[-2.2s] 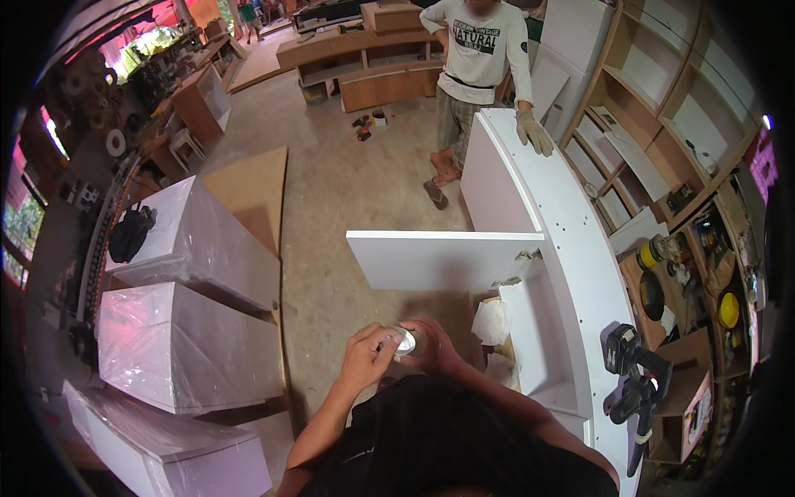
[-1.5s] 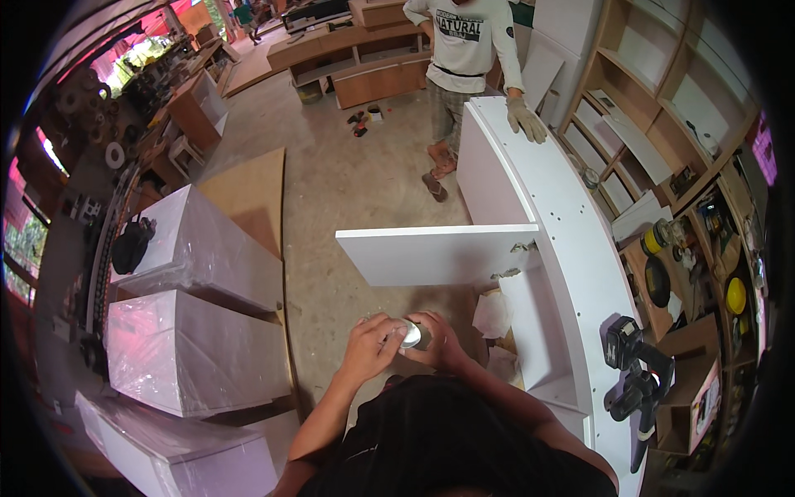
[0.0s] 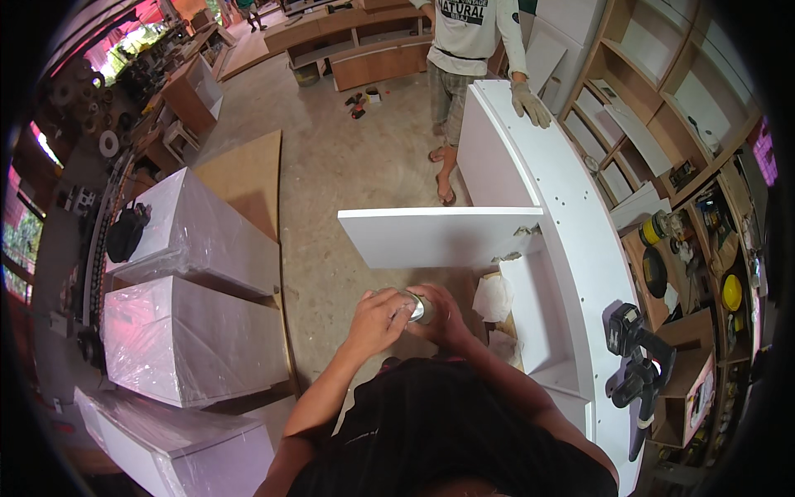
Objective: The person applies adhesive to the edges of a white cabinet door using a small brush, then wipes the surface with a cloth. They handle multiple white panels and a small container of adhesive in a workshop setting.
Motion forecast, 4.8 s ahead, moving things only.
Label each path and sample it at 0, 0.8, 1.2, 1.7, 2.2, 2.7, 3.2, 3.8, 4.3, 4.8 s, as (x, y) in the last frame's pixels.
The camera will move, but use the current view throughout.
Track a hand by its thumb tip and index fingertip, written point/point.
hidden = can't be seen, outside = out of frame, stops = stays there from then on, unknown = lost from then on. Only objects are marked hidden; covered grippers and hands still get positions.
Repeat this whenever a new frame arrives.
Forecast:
small adhesive container with green label: (420, 308) (414, 305) (416, 305) (415, 303) (414, 301) (413, 297) (407, 296) (405, 302) (402, 298) (410, 301)
left hand: (411, 307)/(410, 305) (403, 305)/(403, 300) (403, 307)/(403, 303) (402, 304)/(400, 301) (403, 303)/(402, 300) (403, 299)/(403, 294) (388, 300)/(388, 298) (390, 297)/(387, 294) (384, 297)/(383, 293) (396, 303)/(397, 300)
right hand: (408, 323)/(412, 291) (409, 321)/(412, 290) (409, 322)/(414, 290) (409, 318)/(413, 288) (410, 315)/(412, 285) (404, 309)/(405, 281) stops

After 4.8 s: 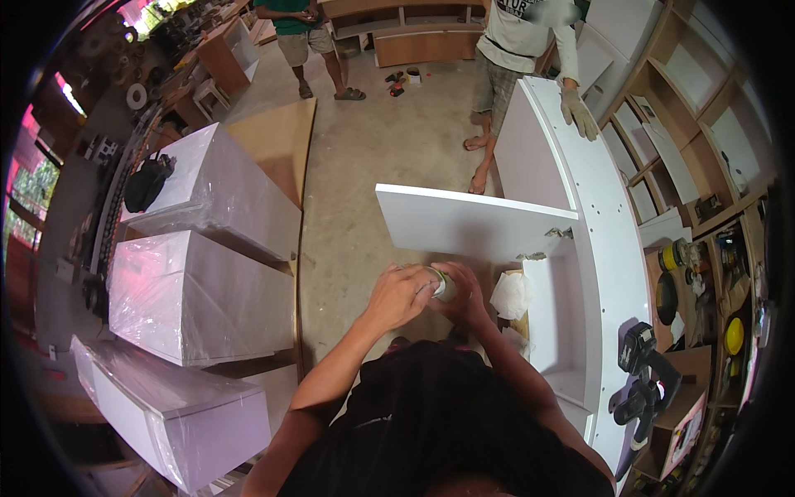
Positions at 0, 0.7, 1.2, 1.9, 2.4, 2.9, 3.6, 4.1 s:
small adhesive container with green label: (442, 286) (441, 284) (437, 287) (434, 278) (437, 277) (442, 274) (462, 264) (474, 257)
small thin brush: (421, 288) (418, 286) (417, 285) (409, 287) (408, 287) (413, 275) (428, 265) (436, 253)
left hand: (433, 286)/(433, 283) (429, 285)/(432, 282) (429, 284)/(428, 279) (413, 290)/(412, 283) (408, 289)/(405, 283) (404, 268)/(404, 270) (415, 251)/(413, 256) (417, 237)/(413, 251)
right hand: (431, 298)/(437, 268) (427, 300)/(434, 267) (428, 303)/(435, 271) (430, 295)/(437, 264) (435, 295)/(440, 262) (439, 291)/(446, 259) (456, 283)/(465, 252) (471, 275)/(478, 246)

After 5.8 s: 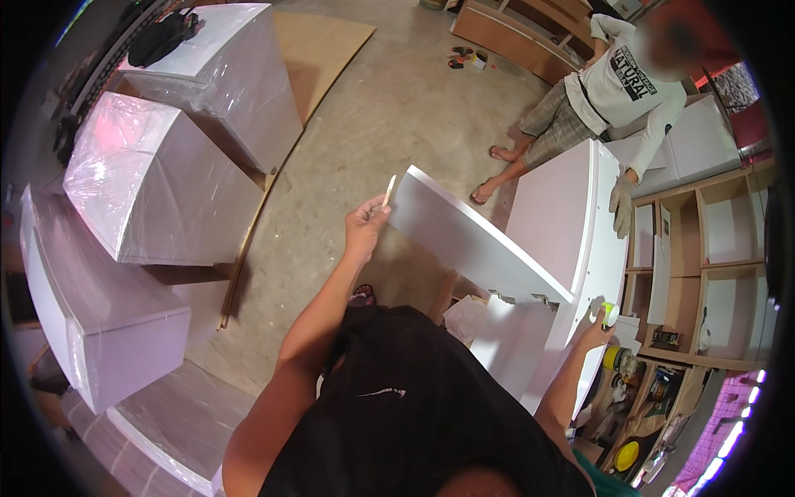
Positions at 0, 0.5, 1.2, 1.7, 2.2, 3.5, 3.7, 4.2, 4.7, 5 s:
small thin brush: (389, 191) (397, 186) (402, 181) (404, 182) (409, 187) (425, 206) (422, 201) (401, 185) stops
left hand: (386, 209)/(385, 205) (397, 199)/(396, 194) (402, 195)/(400, 190) (406, 196)/(403, 193) (410, 200)/(408, 197) (423, 211)/(423, 206) (420, 208)/(419, 202) (397, 194)/(396, 188) stops

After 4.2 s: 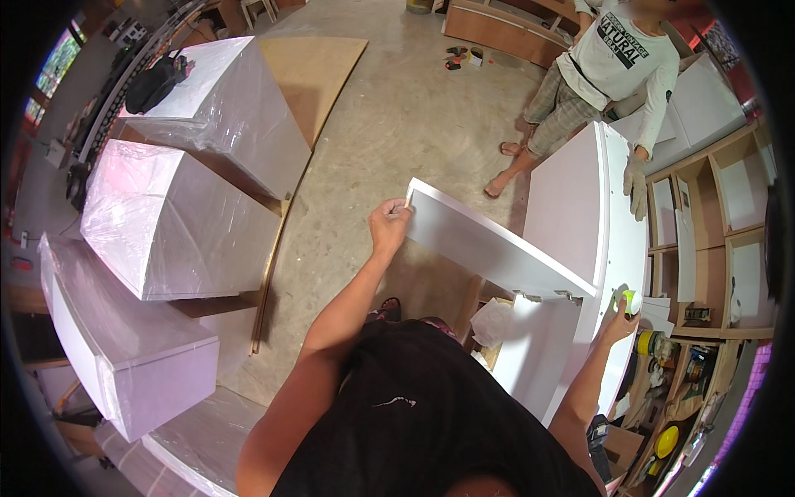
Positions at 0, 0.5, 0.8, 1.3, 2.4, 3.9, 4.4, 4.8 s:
small adhesive container with green label: (631, 302) (631, 302) (631, 301) (627, 302) (627, 301) (623, 297) (604, 323) (510, 357)
small thin brush: (409, 199) (406, 197) (404, 195) (411, 203) (424, 211) (466, 162) (485, 177) (482, 180)
left hand: (406, 208)/(404, 202) (408, 209)/(406, 203) (407, 210)/(406, 205) (414, 214)/(413, 209) (430, 224)/(429, 219) (461, 208)/(446, 159) (468, 217)/(467, 176) (461, 216)/(466, 178)
right hand: (626, 297)/(634, 301) (625, 297)/(633, 301) (626, 297)/(633, 301) (624, 297)/(632, 301) (621, 297)/(629, 300) (617, 292)/(628, 296) (594, 319)/(611, 324) (501, 353)/(522, 359)

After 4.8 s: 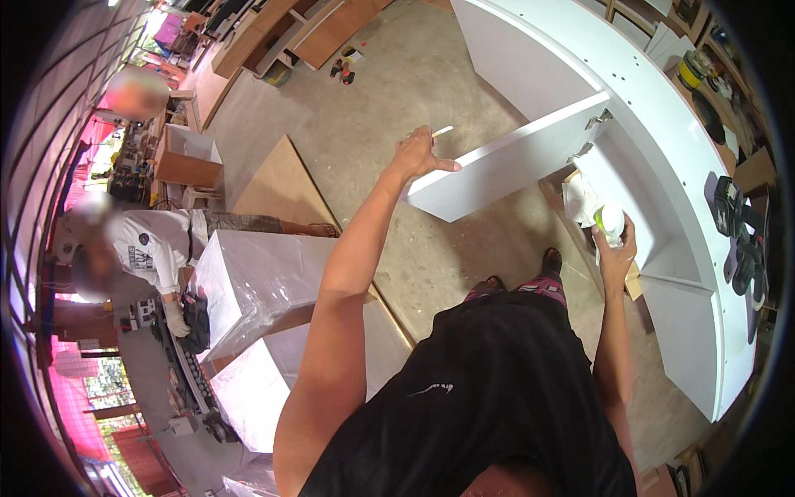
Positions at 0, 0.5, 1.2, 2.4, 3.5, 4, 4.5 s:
small adhesive container with green label: (609, 221) (597, 244) (582, 242) (560, 255) (468, 262) (502, 235) (567, 248)
small thin brush: (440, 133) (418, 146) (356, 208) (475, 313) (434, 292) (445, 259) (470, 244)
left hand: (458, 172)/(430, 145) (437, 183)/(410, 159) (382, 230)/(364, 217) (493, 306)/(484, 317) (443, 283)/(442, 290) (470, 259)/(456, 256) (583, 202)/(577, 183)
right hand: (598, 227)/(618, 211) (583, 253)/(605, 237) (573, 253)/(593, 233) (562, 270)/(559, 242) (471, 273)/(466, 255) (499, 250)/(503, 229) (555, 256)/(573, 241)

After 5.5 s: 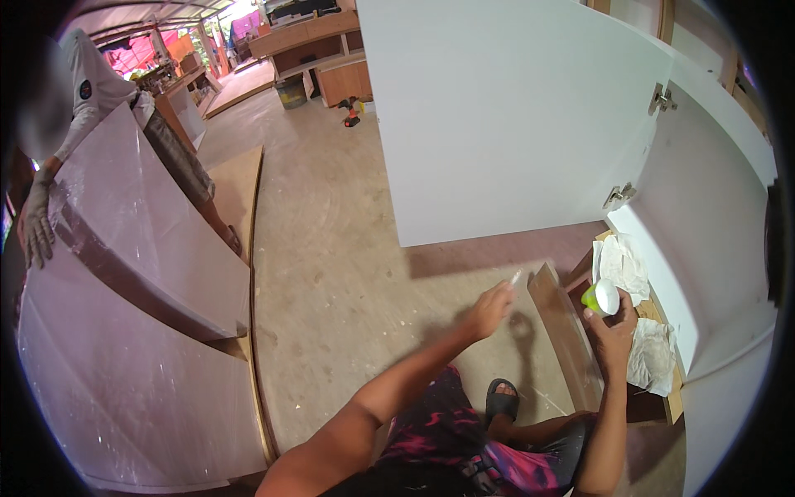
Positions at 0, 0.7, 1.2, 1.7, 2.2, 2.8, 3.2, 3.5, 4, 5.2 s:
small adhesive container with green label: (602, 298) (451, 336) (440, 313) (459, 299) (456, 301) stops
small thin brush: (514, 280) (314, 282) outside outside outside outside outside outside outside (345, 333)
left hand: (511, 294)/(514, 291) (322, 285)/(329, 289) outside outside outside outside outside outside outside (368, 331)/(369, 333)
right hand: (587, 314)/(607, 291) (440, 354)/(454, 326) (436, 326)/(449, 304) (451, 311)/(464, 294) (449, 312)/(463, 293) (448, 314)/(462, 295) (448, 316)/(461, 298) (447, 317)/(460, 300) (445, 320)/(458, 302) (452, 319)/(459, 300)

